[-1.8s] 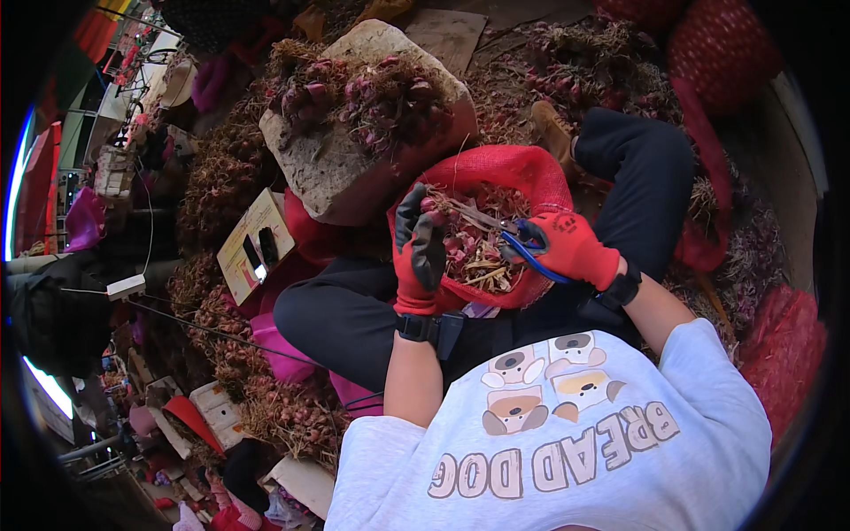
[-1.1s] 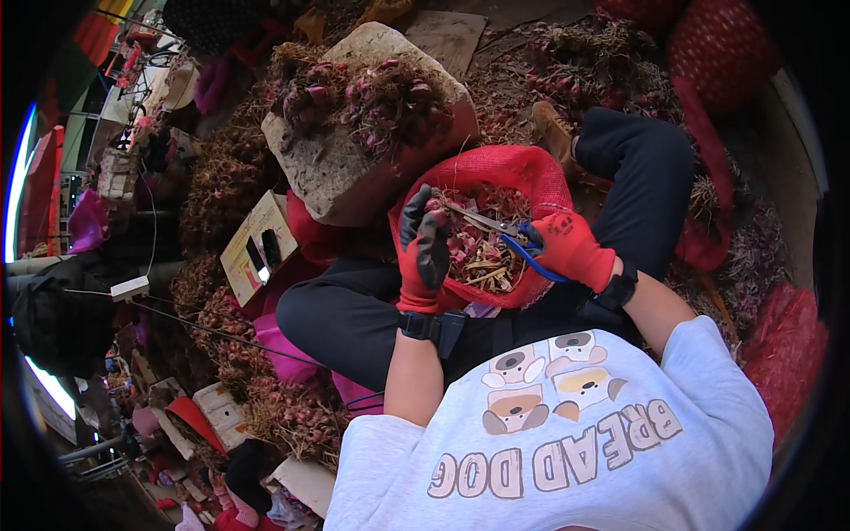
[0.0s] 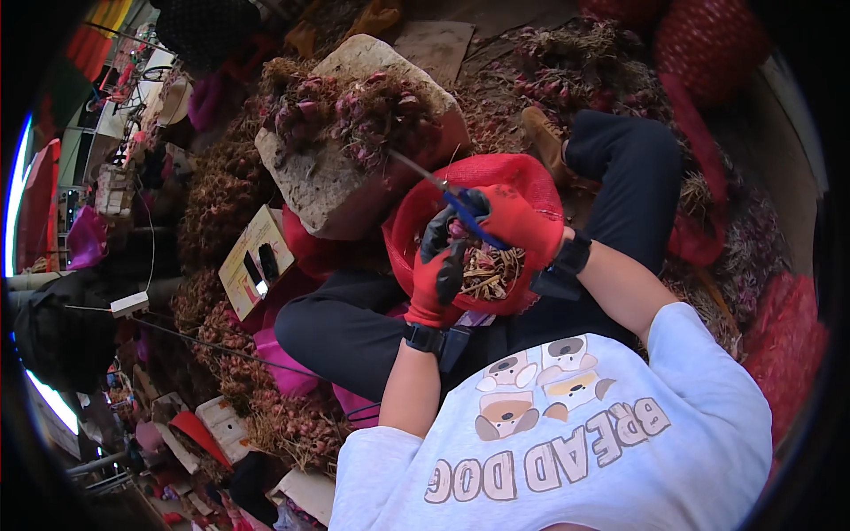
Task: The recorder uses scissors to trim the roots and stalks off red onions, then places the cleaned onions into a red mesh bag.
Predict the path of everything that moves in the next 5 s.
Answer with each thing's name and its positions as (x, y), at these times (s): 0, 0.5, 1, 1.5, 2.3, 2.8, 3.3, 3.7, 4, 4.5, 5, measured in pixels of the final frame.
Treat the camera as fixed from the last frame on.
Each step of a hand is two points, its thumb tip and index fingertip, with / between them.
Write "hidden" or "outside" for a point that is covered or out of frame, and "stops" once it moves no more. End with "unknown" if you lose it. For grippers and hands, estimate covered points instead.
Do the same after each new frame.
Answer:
blue-handled scissors: (446, 192) (467, 176) (461, 197) (464, 212) (460, 184) (470, 164) (456, 199) (474, 169) (464, 187) (458, 192) (475, 167)
small bunch of red onions: (457, 230) (452, 216) (416, 224) (404, 214) (452, 229) (458, 210) (453, 228) (466, 217) (466, 228) (451, 228) (466, 213)
left hand: (463, 241)/(457, 208) (449, 228)/(441, 198) (397, 231)/(408, 219) (406, 225)/(403, 213) (444, 236)/(446, 233) (441, 232)/(450, 230) (458, 239)/(459, 231) (444, 224)/(444, 206) (463, 233)/(453, 215) (440, 230)/(442, 231) (444, 226)/(441, 220)
right hand: (459, 223)/(455, 206) (474, 200)/(461, 209) (470, 220)/(473, 204) (476, 233)/(483, 220) (464, 213)/(454, 214) (477, 191)/(460, 198) (464, 226)/(458, 214) (485, 196)/(471, 202) (481, 212)/(470, 216) (461, 220)/(456, 217) (482, 197)/(470, 195)

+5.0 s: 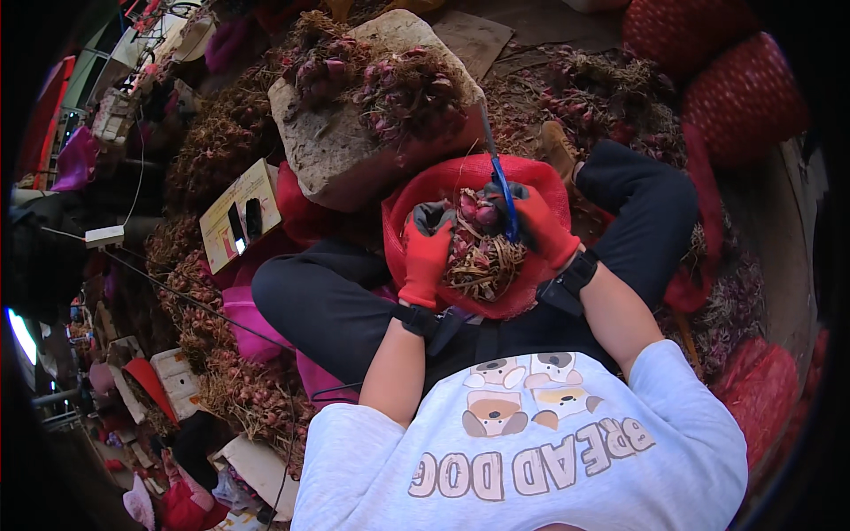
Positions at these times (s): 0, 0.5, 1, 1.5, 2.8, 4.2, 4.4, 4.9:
blue-handled scissors: (495, 165) (486, 185) (502, 162) (493, 178) (495, 173) (500, 181) (479, 185) (498, 172)
left hand: (449, 217)/(447, 210) (465, 225)/(456, 217) (438, 209)/(447, 201) (457, 222)/(467, 222) (473, 229)/(472, 223) (470, 218)/(471, 208) (464, 228)/(466, 222) (480, 247)/(475, 224)
right hand: (496, 197)/(483, 191) (477, 210)/(479, 197) (505, 187)/(488, 191) (494, 211)/(484, 208) (485, 201)/(478, 198) (488, 202)/(483, 177) (475, 215)/(467, 195) (492, 201)/(485, 192)

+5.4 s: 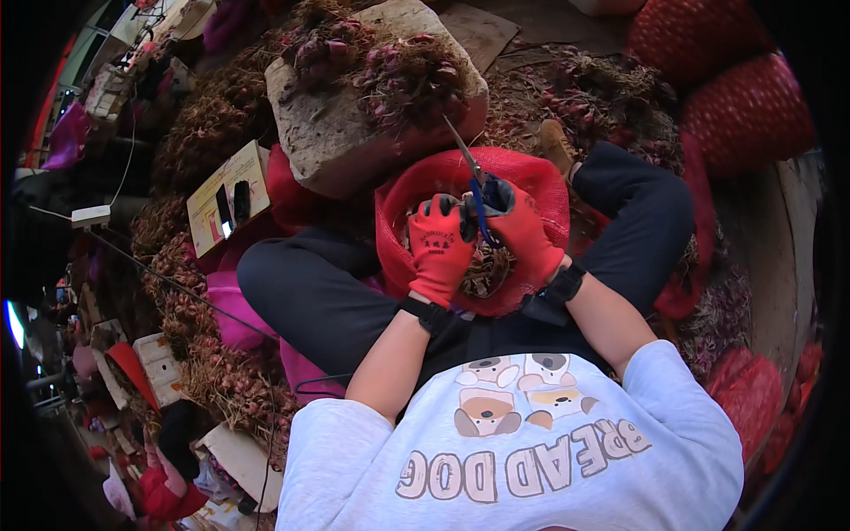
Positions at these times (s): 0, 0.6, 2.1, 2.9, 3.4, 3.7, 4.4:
blue-handled scissors: (475, 175) (494, 165) (508, 189) (501, 219) (499, 218) (501, 214) (493, 221)
small bunch of red onions: (467, 210) (473, 203) (419, 194) (427, 201) (426, 200) (436, 199) (429, 203)
left hand: (467, 225)/(460, 214) (460, 215)/(465, 197) (406, 197)/(408, 176) (431, 205)/(420, 178) (430, 205)/(417, 179) (430, 203)/(420, 176) (431, 215)/(434, 182)
right hand: (472, 203)/(476, 186) (485, 200)/(474, 187) (513, 222)/(512, 193) (519, 248)/(519, 215) (515, 243)/(518, 213) (508, 243)/(511, 220) (502, 249)/(508, 217)

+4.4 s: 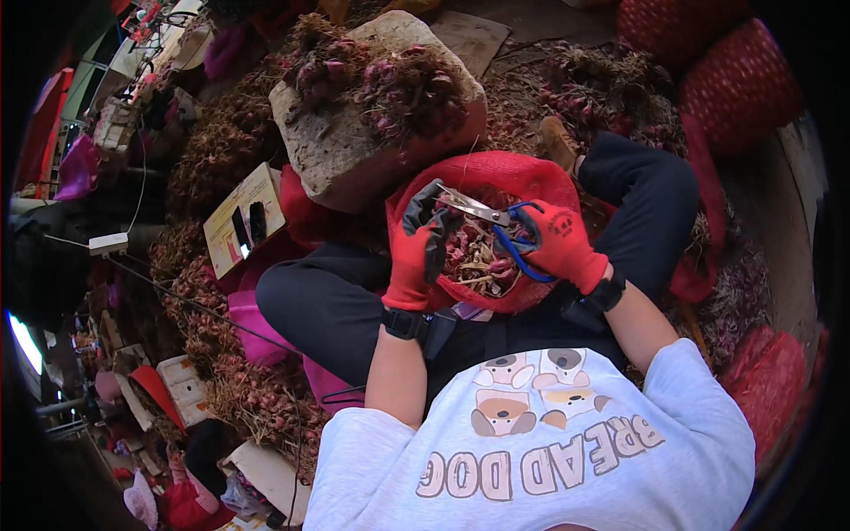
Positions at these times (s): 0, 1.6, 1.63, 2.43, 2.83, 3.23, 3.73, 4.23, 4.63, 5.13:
blue-handled scissors: (501, 219) (505, 218) (504, 219) (508, 219) (508, 218) (509, 220) (511, 200) (519, 169) (508, 177) (492, 209)
small bunch of red onions: (437, 207) (434, 204) (433, 204) (434, 205) (435, 205) (440, 208) (452, 204) (489, 213) (484, 217) (432, 200)
left hand: (440, 218)/(440, 186) (436, 209)/(432, 192) (438, 209)/(433, 192) (429, 204)/(432, 197) (432, 204)/(435, 196) (442, 208)/(437, 197) (461, 216)/(450, 193) (492, 232)/(486, 201) (484, 230)/(477, 202) (417, 212)/(427, 193)
right hand: (511, 246)/(515, 214) (518, 248)/(526, 216) (519, 248)/(527, 216) (528, 249)/(530, 214) (528, 247)/(530, 216) (532, 246)/(535, 219) (508, 229)/(513, 208) (508, 211)/(494, 195) (499, 216)/(492, 199) (495, 237)/(504, 207)

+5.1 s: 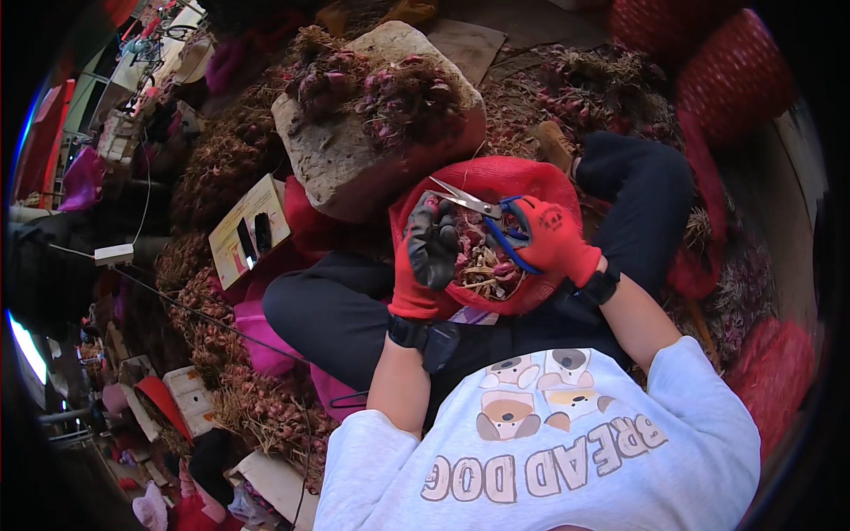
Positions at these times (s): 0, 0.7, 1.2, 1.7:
right hand: (497, 240)/(505, 210) (501, 246)/(507, 219) (504, 245)/(513, 219) (501, 256)/(508, 230)

